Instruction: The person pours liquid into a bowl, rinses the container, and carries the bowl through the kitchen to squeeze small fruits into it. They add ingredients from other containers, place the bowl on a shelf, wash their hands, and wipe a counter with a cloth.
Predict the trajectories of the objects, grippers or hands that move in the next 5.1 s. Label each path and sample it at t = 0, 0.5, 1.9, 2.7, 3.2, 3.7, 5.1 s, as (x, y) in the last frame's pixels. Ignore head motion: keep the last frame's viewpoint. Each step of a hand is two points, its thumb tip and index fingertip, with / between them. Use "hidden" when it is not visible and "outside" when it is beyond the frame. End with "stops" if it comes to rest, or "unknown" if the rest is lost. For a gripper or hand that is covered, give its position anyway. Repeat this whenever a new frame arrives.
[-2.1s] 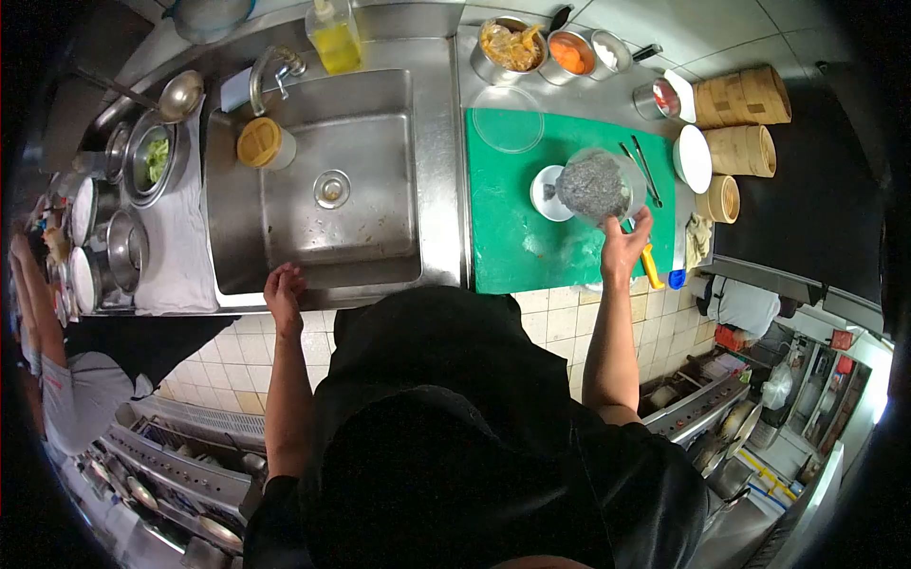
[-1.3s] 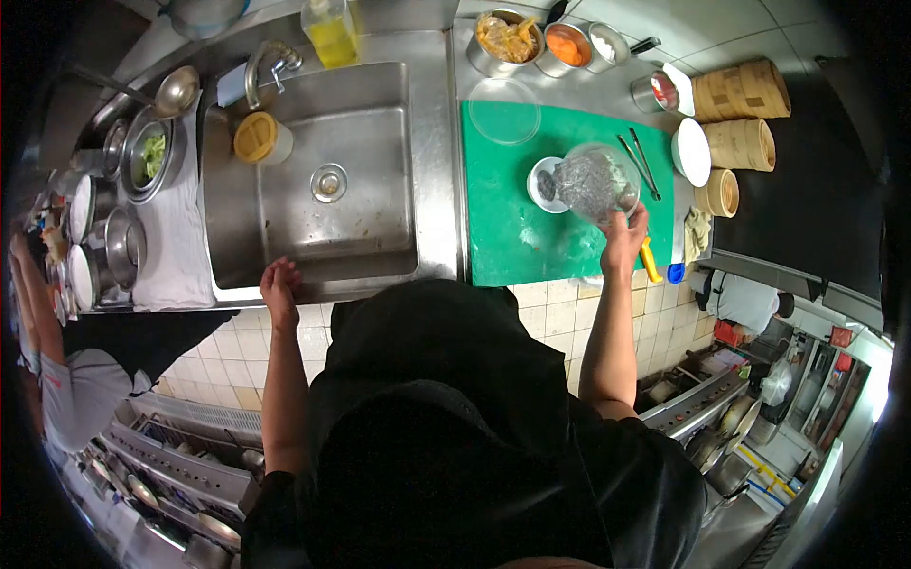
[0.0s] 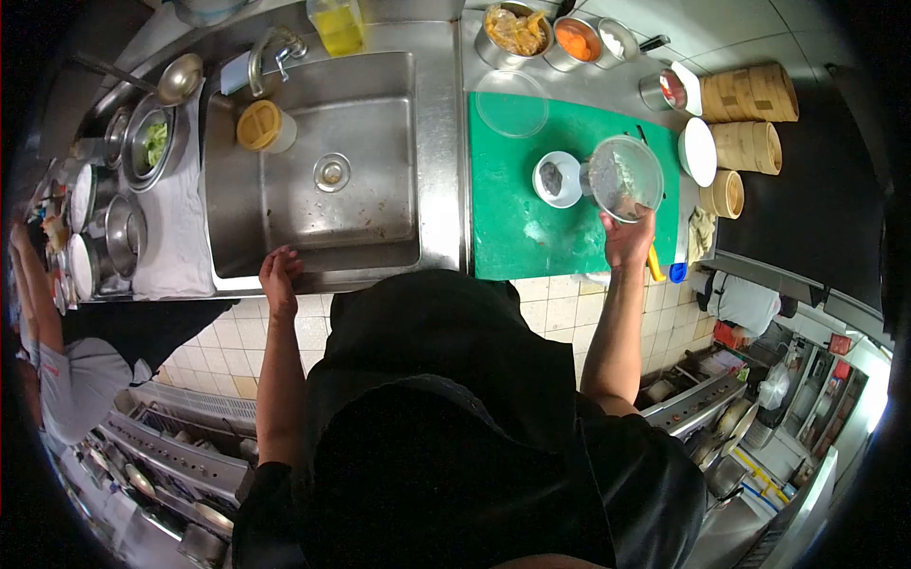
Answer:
clear round plastic container: (623, 179) (620, 176) (620, 181) (634, 188) (644, 187) (543, 151) (321, 211)
translucent round plastic lid: (511, 104) (511, 104) (511, 104) (511, 104) (512, 106) (414, 73) (323, 205)
left hand: (280, 248)/(286, 244) (279, 248)/(285, 245) (578, 191)/(576, 132) (541, 178)/(549, 165) (482, 96)/(468, 90) (386, 98)/(384, 89) (288, 215)/(291, 185)
right hand: (640, 201)/(630, 188) (641, 197)/(624, 186) (642, 202)/(631, 195) (655, 205)/(637, 197) (669, 208)/(654, 201) (591, 162)/(572, 153) (355, 161)/(354, 173)

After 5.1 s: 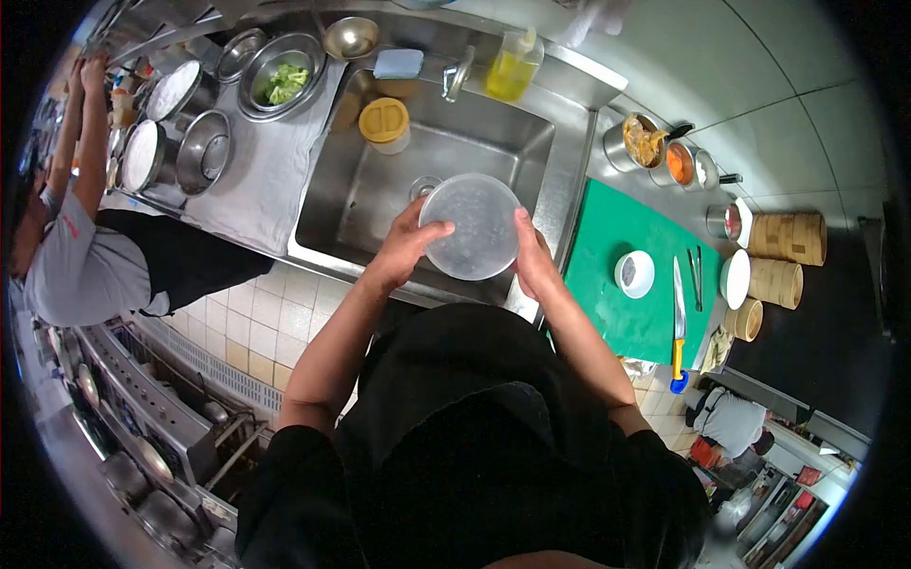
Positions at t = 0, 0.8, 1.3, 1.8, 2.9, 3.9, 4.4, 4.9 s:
clear round plastic container: (471, 230) (480, 246) (457, 227) (480, 249) hidden hidden hidden hidden
translucent round plastic lid: (471, 226) (479, 244) (457, 225) (491, 238) hidden hidden hidden hidden
left hand: (449, 222)/(450, 196) (451, 267)/(438, 211) (421, 249)/(416, 193) (426, 247)/(448, 194) (329, 207)/(351, 179) (350, 217)/(367, 197) (361, 225)/(376, 206) unknown
right hand: (525, 204)/(499, 211) (515, 200)/(495, 210) (483, 253)/(494, 198) (505, 276)/(535, 265) unknown

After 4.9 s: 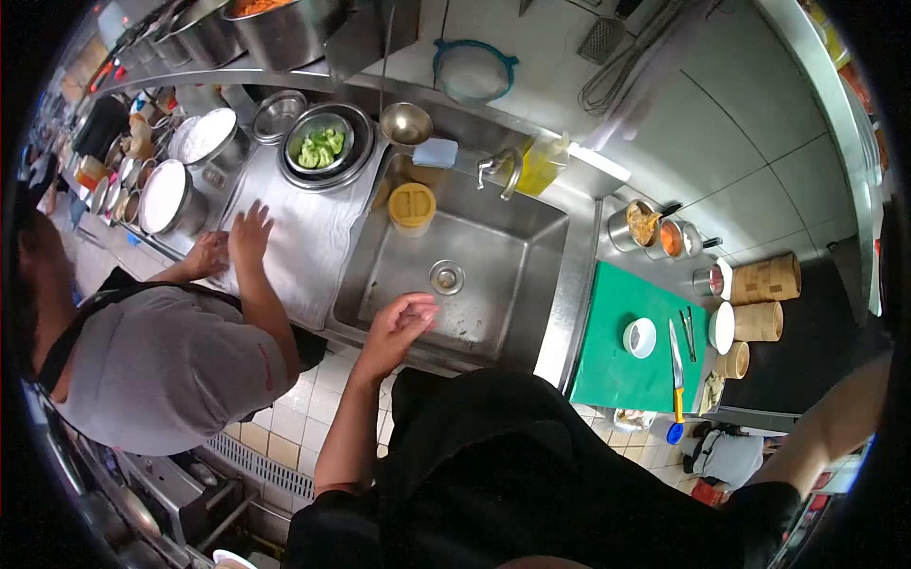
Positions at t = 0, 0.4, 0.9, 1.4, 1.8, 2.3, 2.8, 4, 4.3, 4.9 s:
small white bowl: (639, 337) (639, 337) (639, 337) (639, 337) (639, 337) (639, 337) (639, 337) (275, 338) (177, 325) (79, 300)

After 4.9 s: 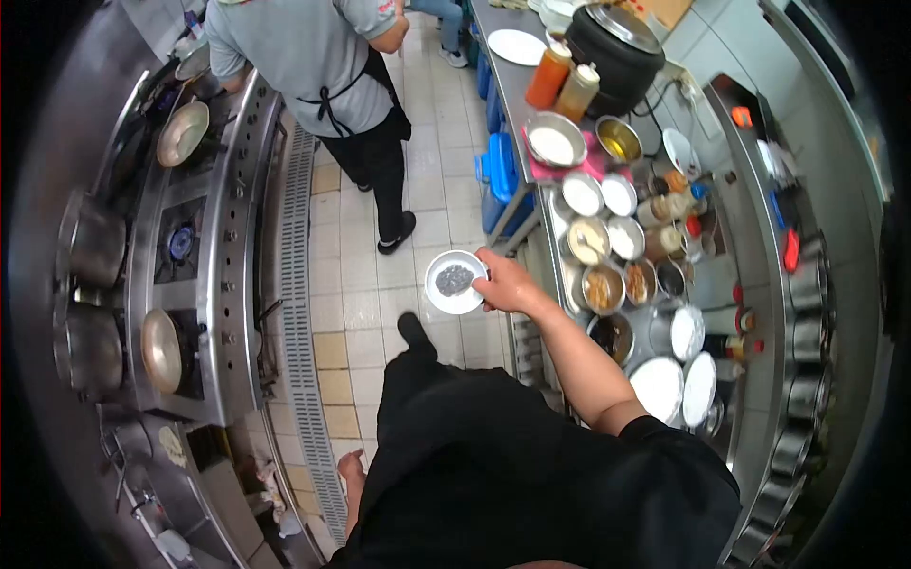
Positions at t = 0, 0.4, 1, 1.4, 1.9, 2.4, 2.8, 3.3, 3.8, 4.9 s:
small white bowl: (455, 282) (442, 162) (420, 62) (388, 27) (371, 17) (370, 4) outside (368, 1) outside (422, 7)
left hand: (360, 449)/(364, 449) (310, 327)/(309, 336) (319, 188)/(316, 191) (312, 207)/(308, 211) (312, 82)/(310, 86) (350, 22)/(353, 28) (357, 10)/(360, 15) (361, 8)/(364, 11) (388, 3)/(390, 6) (414, 13)/(416, 16)
right hand: (477, 278)/(477, 266) (462, 172)/(466, 166) (436, 68)/(436, 67) (403, 32)/(404, 33) (387, 21)/(389, 23) (384, 8)/(385, 10) (374, 0)/(376, 1) outside (470, 84)/(473, 88) (471, 48)/(474, 62)

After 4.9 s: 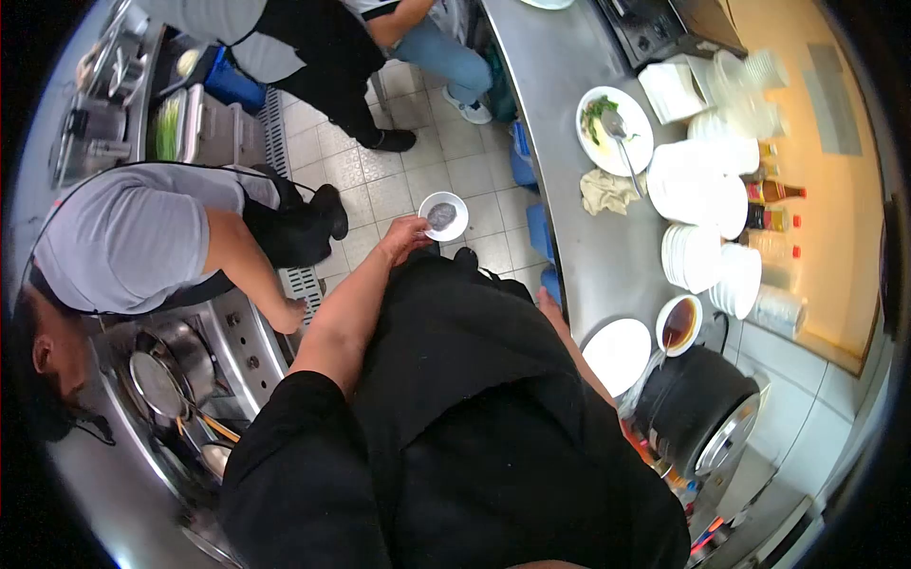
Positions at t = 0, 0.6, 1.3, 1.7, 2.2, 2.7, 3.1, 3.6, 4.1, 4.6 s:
small white bowl: (443, 216) (377, 175) (262, 214) (202, 215) (170, 215) (140, 191) (129, 124) (167, 23) outside outside
left hand: (427, 221)/(431, 220) (373, 193)/(376, 189) (264, 225)/(267, 222) (202, 226)/(205, 222) (168, 226)/(170, 221) (135, 201)/(138, 195) (123, 130)/(128, 125) (159, 26)/(167, 24) outside outside
right hand: (540, 284)/(539, 289) (516, 228)/(516, 228) (460, 162)/(461, 166) (317, 155)/(323, 157) (228, 151)/(234, 150) (220, 113)/(228, 113) (213, 66)/(221, 67) (278, 8)/(280, 13) outside outside

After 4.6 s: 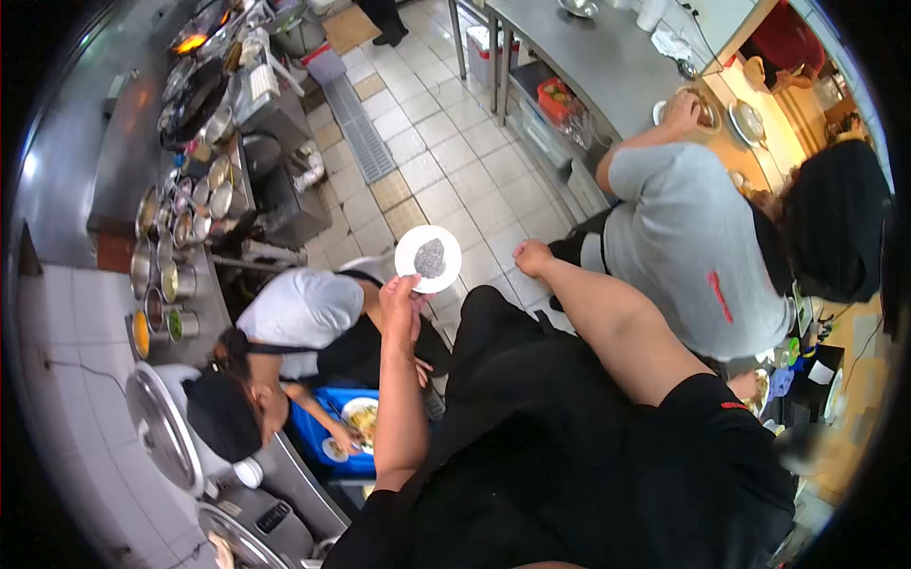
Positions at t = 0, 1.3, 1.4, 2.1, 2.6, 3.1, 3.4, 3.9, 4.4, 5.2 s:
small white bowl: (427, 257) outside outside outside outside outside outside (621, 13) (640, 8) (623, 13)
left hand: (415, 276)/(420, 269) outside outside outside outside outside outside (625, 8)/(619, 12) (647, 11)/(634, 12) (630, 6)/(616, 11)
right hand: (519, 257)/(518, 255) outside outside outside outside outside (767, 88)/(767, 95) (802, 164)/(807, 178) (804, 168)/(806, 175) (816, 161)/(819, 171)

